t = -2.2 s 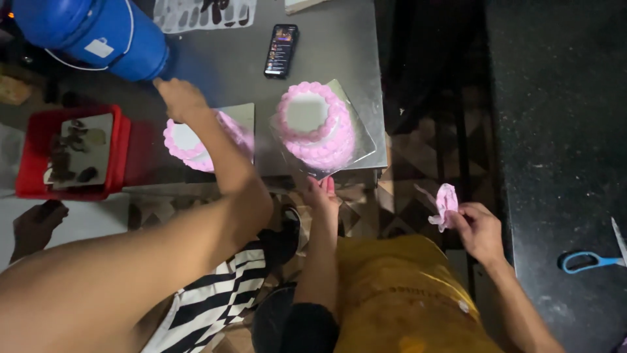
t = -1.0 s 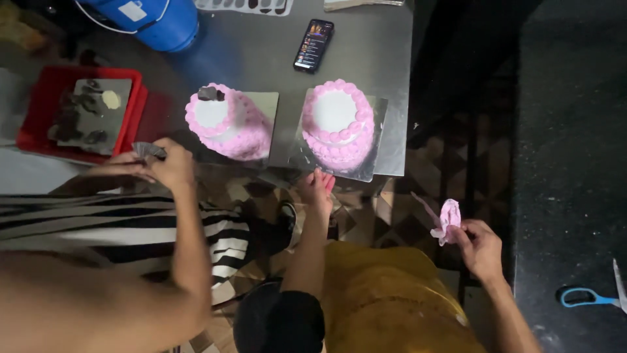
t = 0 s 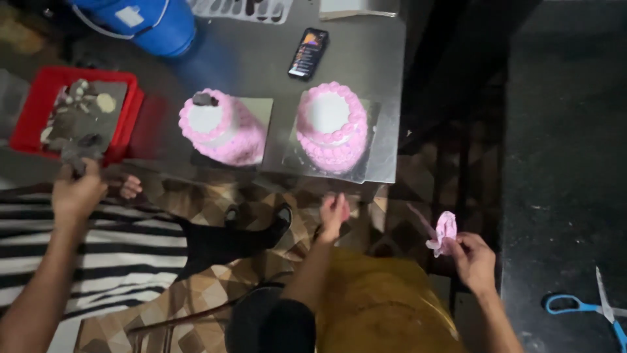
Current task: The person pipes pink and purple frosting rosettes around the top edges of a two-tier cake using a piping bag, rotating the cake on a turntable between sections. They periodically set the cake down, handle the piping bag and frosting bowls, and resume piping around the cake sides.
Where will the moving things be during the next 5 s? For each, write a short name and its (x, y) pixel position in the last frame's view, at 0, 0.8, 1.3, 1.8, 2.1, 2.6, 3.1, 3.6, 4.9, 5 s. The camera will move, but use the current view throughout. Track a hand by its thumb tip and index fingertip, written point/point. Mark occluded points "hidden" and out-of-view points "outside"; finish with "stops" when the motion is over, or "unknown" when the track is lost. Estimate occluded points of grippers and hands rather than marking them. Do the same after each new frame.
thin pink piping bag with wide pink top: (444, 233) outside outside outside outside outside outside outside outside outside
left hand: (342, 195)/(342, 201) (405, 275)/(401, 275) outside outside outside outside outside outside outside outside
right hand: (450, 241)/(454, 239) outside outside outside outside outside outside outside outside outside

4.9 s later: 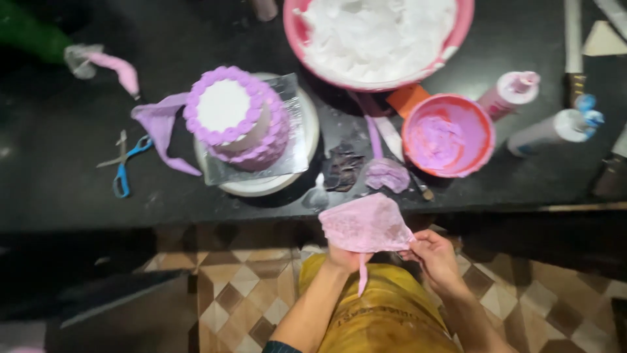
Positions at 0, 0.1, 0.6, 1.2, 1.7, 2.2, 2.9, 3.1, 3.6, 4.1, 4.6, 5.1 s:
thin pink piping bag with wide pink top: (365, 226) (362, 227) (240, 262) (89, 233) (15, 227) outside (23, 223) (60, 218) (140, 225) (377, 263) (579, 147) (531, 108)
pink piping bag with metal nozzle and clear top: (108, 63) (108, 63) (108, 63) (108, 63) (119, 60) (5, 92) (32, 172) (75, 77) (105, 129) stops
left hand: (344, 213)/(371, 203) (343, 223)/(367, 209) (260, 254)/(269, 240) (78, 240)/(88, 227) outside/(3, 211) outside (27, 210)/(23, 209) (63, 210)/(65, 204) (145, 204)/(154, 189) (341, 272)/(364, 234) (540, 146)/(556, 137) (509, 138)/(515, 111)
right hand: (415, 242)/(412, 239) (405, 239)/(400, 239) (329, 236)/(331, 234) (144, 185)/(143, 189) (124, 72)/(128, 57) outside outside (26, 118)/(42, 120) (169, 203)/(168, 214) (341, 277)/(355, 259) (503, 131)/(492, 121) (460, 126)/(463, 115)

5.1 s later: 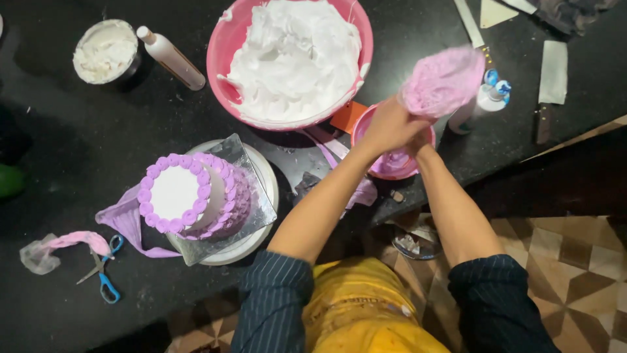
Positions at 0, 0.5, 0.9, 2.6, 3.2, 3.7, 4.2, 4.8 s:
thin pink piping bag with wide pink top: (441, 86) (453, 118) (495, 145) hidden (326, 149) (307, 149) (300, 149) (298, 150)
dark crumpled cloth: (308, 186) (313, 193) (319, 210) hidden hidden hidden hidden hidden
purple two-tier cake on a board: (194, 197) (194, 197) (194, 197) (194, 197) (205, 207) (203, 221) (201, 226) (202, 230)
round white cake turntable: (219, 204) (219, 204) (219, 204) (219, 204) (233, 203) (231, 207) stops
left hand: (429, 120)/(426, 95) (322, 216)/(316, 189) (319, 214)/(311, 198) (205, 277)/(213, 262) (184, 260)/(206, 253) (200, 279)/(212, 273) (207, 287)/(218, 281) (205, 289)/(221, 285)
right hand: (394, 118)/(393, 109) (404, 114)/(400, 121) (419, 144)/(415, 152) (371, 137)/(371, 149) (304, 151)/(297, 164) (281, 154)/(279, 164) stops

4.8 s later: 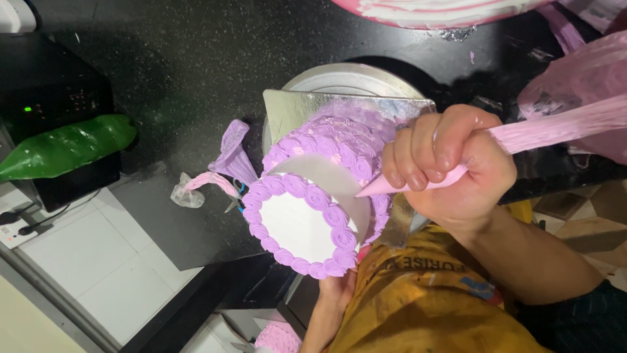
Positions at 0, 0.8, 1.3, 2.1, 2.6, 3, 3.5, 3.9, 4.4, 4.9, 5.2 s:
thin pink piping bag with wide pink top: (524, 135) (539, 147) (528, 149) (518, 130) (534, 130) (525, 141) (536, 130) (519, 127) (520, 126) (527, 136) (522, 136)
left hand: (334, 244)/(349, 231) (326, 243)/(339, 231) (320, 242)/(336, 228) (326, 248)/(338, 235) (320, 249)/(330, 236) (322, 242)/(337, 227) (318, 240)/(332, 222) (324, 243)/(337, 229) (322, 242)/(334, 226) stops
right hand: (454, 141)/(454, 173) (454, 158)/(456, 191) (448, 164)/(451, 194) (442, 141)/(445, 169) (458, 139)/(460, 162) (448, 160)/(448, 186) (461, 139)/(459, 172) (445, 139)/(445, 166) (446, 135)/(447, 165) (448, 152)/(449, 174) (445, 154)/(449, 184)

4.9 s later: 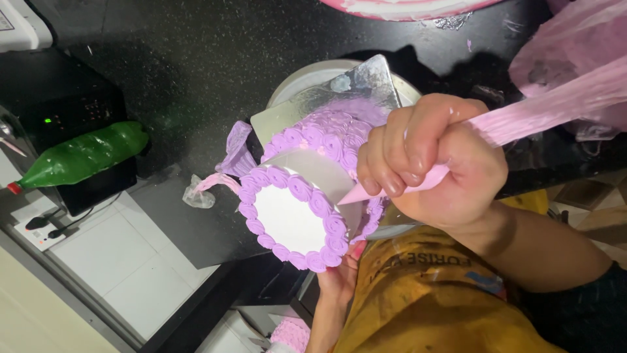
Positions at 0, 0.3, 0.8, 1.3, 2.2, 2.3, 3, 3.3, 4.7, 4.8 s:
thin pink piping bag with wide pink top: (509, 124) (505, 124) (512, 106) (504, 111) (510, 126) (510, 127) (510, 111) (509, 112) (511, 106) (512, 105)
right hand: (430, 144)/(430, 167) (427, 146)/(432, 177) (434, 123)/(435, 153) (429, 126)/(431, 157) (435, 145)/(435, 169) (433, 147)/(436, 172) (434, 125)/(437, 157) (434, 127)/(437, 158) (439, 116)/(438, 149) (438, 115)/(439, 149)

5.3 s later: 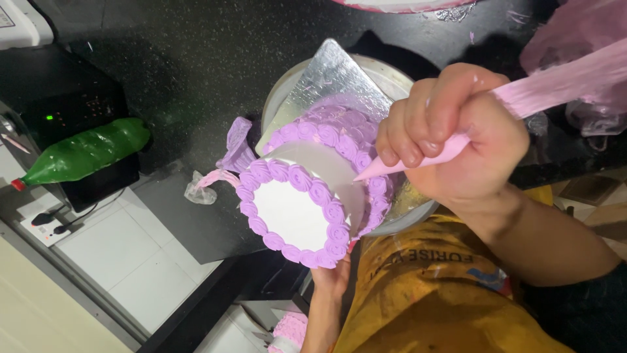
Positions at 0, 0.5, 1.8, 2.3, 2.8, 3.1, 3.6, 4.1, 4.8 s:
thin pink piping bag with wide pink top: (526, 97) (521, 113) (515, 91) (524, 108) (529, 97) (522, 96) (522, 98) (528, 110) (531, 97)
right hand: (451, 107)/(449, 132) (444, 132)/(439, 158) (441, 105)/(440, 139) (444, 127)/(443, 155) (453, 109)/(451, 138) (448, 107)/(445, 134) (447, 108)/(445, 134) (449, 131)/(445, 157) (453, 108)/(452, 139)

